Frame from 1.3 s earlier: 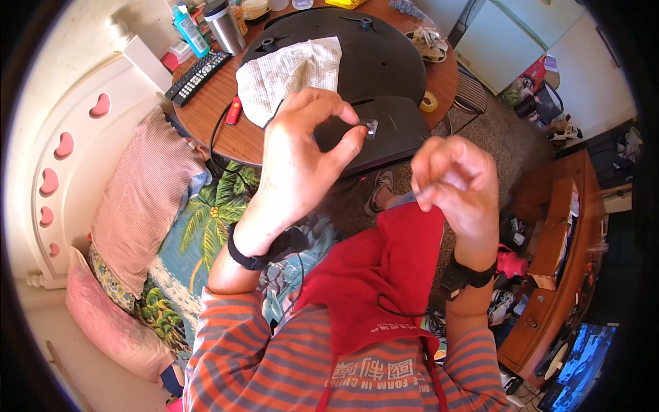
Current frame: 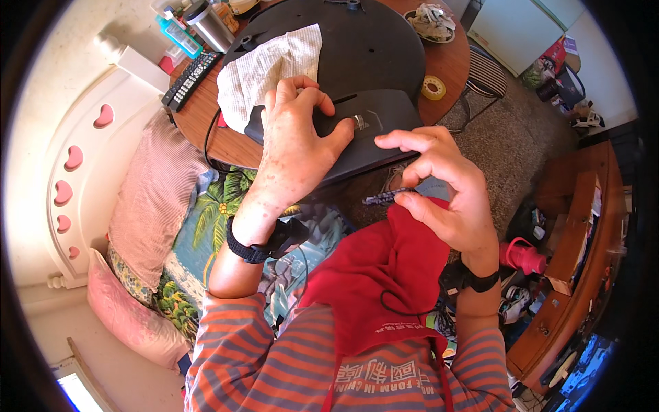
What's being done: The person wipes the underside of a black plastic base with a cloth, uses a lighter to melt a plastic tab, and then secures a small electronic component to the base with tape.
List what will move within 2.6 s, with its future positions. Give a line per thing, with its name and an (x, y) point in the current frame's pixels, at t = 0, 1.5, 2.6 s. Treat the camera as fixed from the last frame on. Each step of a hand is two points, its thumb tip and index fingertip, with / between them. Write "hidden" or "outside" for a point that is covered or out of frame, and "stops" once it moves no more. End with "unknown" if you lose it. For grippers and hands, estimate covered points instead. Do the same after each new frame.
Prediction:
small black component with white print: (387, 197) (374, 173) (394, 167)
left hand: (340, 123)/(324, 113) (346, 125)/(326, 110) (324, 142)/(342, 128)
right hand: (399, 202)/(412, 193) (388, 175)/(401, 166) (402, 166)/(412, 159)

